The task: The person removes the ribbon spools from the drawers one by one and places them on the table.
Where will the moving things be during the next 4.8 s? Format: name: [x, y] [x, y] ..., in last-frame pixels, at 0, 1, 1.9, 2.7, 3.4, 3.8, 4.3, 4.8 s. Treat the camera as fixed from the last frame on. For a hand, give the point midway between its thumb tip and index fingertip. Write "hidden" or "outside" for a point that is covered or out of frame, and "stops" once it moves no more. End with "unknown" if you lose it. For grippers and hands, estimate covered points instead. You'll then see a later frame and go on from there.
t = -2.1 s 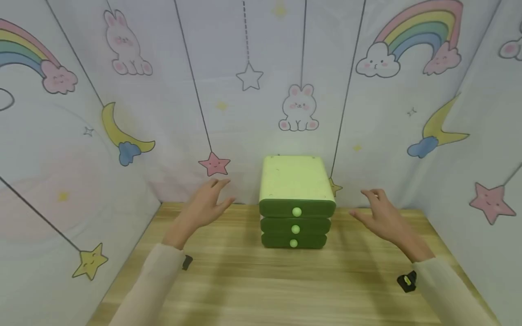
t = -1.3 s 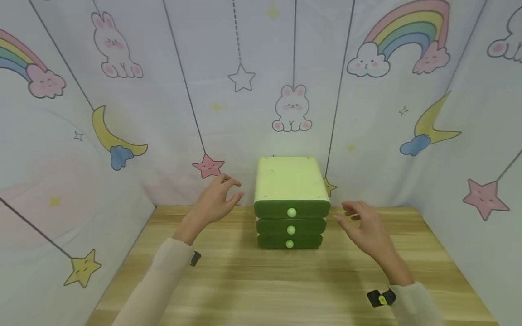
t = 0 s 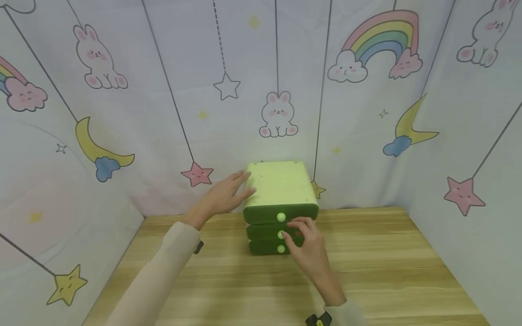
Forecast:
top green drawer with round knob: [281, 214] [281, 214] [281, 213] [282, 215] [283, 217] [283, 219] [283, 221] [284, 228]
left hand: [249, 181] [265, 182] [267, 183] unknown
right hand: [280, 230] [275, 222] [274, 218] [275, 220] [277, 224] [276, 226] [276, 229] [277, 237]

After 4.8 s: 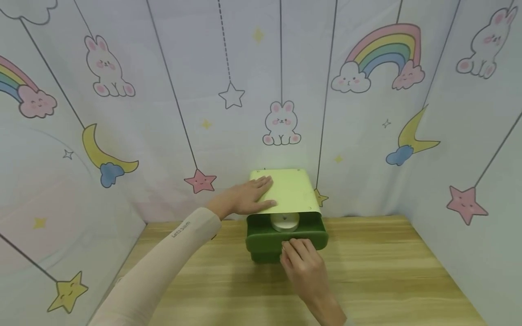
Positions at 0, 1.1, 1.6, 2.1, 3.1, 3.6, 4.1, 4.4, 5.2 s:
top green drawer with round knob: [286, 235] [288, 246] [290, 249] stops
right hand: [279, 245] [282, 259] [283, 264] [282, 267] [280, 270] [288, 262] [299, 250] [301, 242] [292, 239]

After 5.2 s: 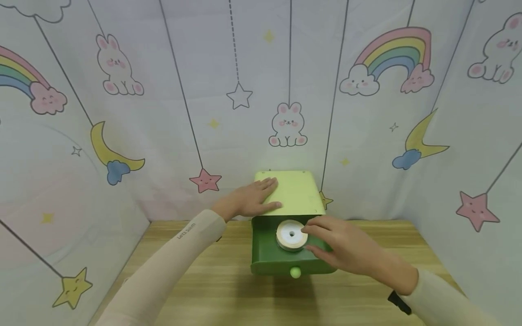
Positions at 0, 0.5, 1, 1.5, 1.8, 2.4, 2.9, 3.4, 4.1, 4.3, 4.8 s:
white spool of cream ribbon: [292, 235] [292, 235] [290, 238] [290, 238] [290, 239] [290, 240] [292, 241] [292, 240] [302, 226] [310, 221] [331, 205]
right hand: [298, 241] [290, 241] [278, 241] [276, 239] [276, 239] [278, 240] [280, 242] [282, 240] [290, 225] [296, 221] [316, 206]

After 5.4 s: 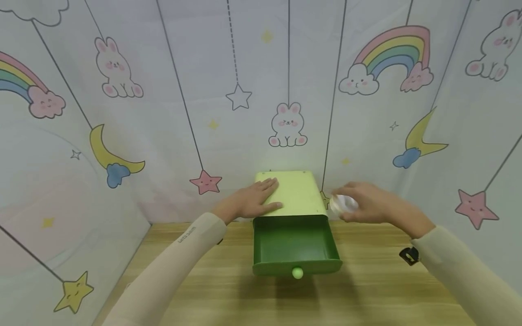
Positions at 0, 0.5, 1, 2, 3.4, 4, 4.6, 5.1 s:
white spool of cream ribbon: [343, 206] [346, 213] [346, 233] [341, 242] stops
right hand: [330, 204] [334, 213] [332, 232] [326, 241] [329, 237] [335, 221] [337, 226] [337, 237]

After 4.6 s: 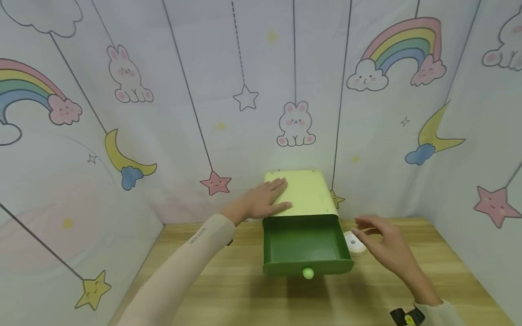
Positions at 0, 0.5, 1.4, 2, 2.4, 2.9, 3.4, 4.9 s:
right hand: [347, 225] [347, 236] [326, 269] [299, 281] [297, 281] [296, 278] [298, 276] [298, 260]

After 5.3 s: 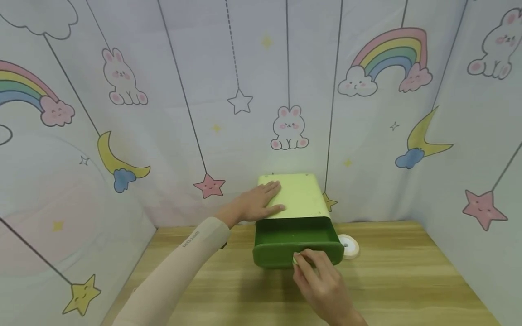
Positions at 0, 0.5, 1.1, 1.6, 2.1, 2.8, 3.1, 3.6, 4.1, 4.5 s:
top green drawer with round knob: [298, 246] [296, 242] [294, 234] [293, 227] stops
right hand: [291, 259] [289, 253] [287, 242] [286, 233] [285, 229] [285, 230] [285, 230] [289, 236] [286, 250] [284, 250]

